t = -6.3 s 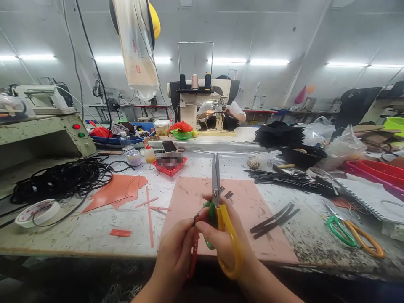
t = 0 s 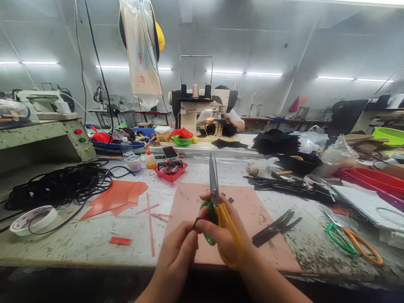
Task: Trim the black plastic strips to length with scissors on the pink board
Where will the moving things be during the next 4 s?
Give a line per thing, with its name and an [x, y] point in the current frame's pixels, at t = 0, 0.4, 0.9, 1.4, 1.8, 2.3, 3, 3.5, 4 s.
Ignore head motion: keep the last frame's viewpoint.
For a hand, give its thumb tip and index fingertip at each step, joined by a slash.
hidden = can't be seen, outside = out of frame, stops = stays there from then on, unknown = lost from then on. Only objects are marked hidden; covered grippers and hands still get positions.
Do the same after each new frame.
scissors with one yellow and one green handle: [218, 210] [218, 211] [217, 211] [258, 165] [260, 163] [248, 171] [220, 277] [215, 274] [216, 270]
long orange template strip: [195, 229] [195, 227] [194, 227] [213, 206] [216, 206] [218, 206] [212, 216] [215, 217] [216, 222]
long black plastic strip: [195, 223] [196, 224] [195, 224] [212, 209] [212, 209] [179, 246] [174, 251] [172, 256] [174, 257]
left hand: [197, 227]/[203, 235] [197, 228]/[204, 232] [197, 228]/[202, 230] [188, 248]/[196, 250] [188, 249]/[187, 254] [189, 242]/[189, 244] [189, 238]/[191, 240] [189, 241]/[192, 243] [189, 241]/[188, 244]
right hand: [199, 225]/[201, 200] [199, 224]/[201, 202] [197, 227]/[199, 202] [236, 174]/[245, 159] [239, 171]/[248, 158] [234, 175]/[242, 166] [212, 285]/[214, 287] [207, 284]/[205, 283] [207, 278]/[208, 283]

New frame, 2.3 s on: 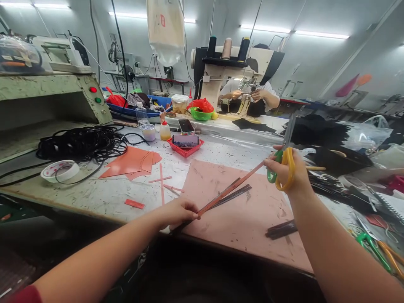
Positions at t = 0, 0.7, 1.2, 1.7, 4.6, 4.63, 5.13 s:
scissors with one yellow and one green handle: [283, 157] [229, 257] [224, 254] [225, 249] [208, 183] stops
long orange template strip: [231, 188] [223, 196] [225, 197] [225, 203] stops
long black plastic strip: [189, 221] [183, 224] [182, 229] [183, 229] outside outside outside
right hand: [263, 158]/[274, 149] [223, 266]/[221, 264] [218, 264]/[213, 258] [218, 258]/[214, 258] [44, 279]/[43, 290] [41, 286]/[44, 298] outside

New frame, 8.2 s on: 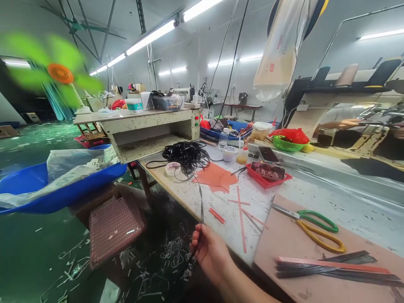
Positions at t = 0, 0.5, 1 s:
long black plastic strip: [201, 221] [198, 242] [193, 256]
right hand: [199, 223]/[198, 229] [199, 222]/[197, 228] [194, 228]/[191, 233]

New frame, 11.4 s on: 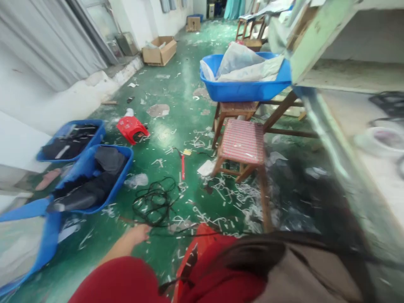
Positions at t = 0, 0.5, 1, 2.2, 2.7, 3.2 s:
long black plastic strip: [285, 195] [317, 221] [331, 228] [349, 246] [355, 253] [356, 250]

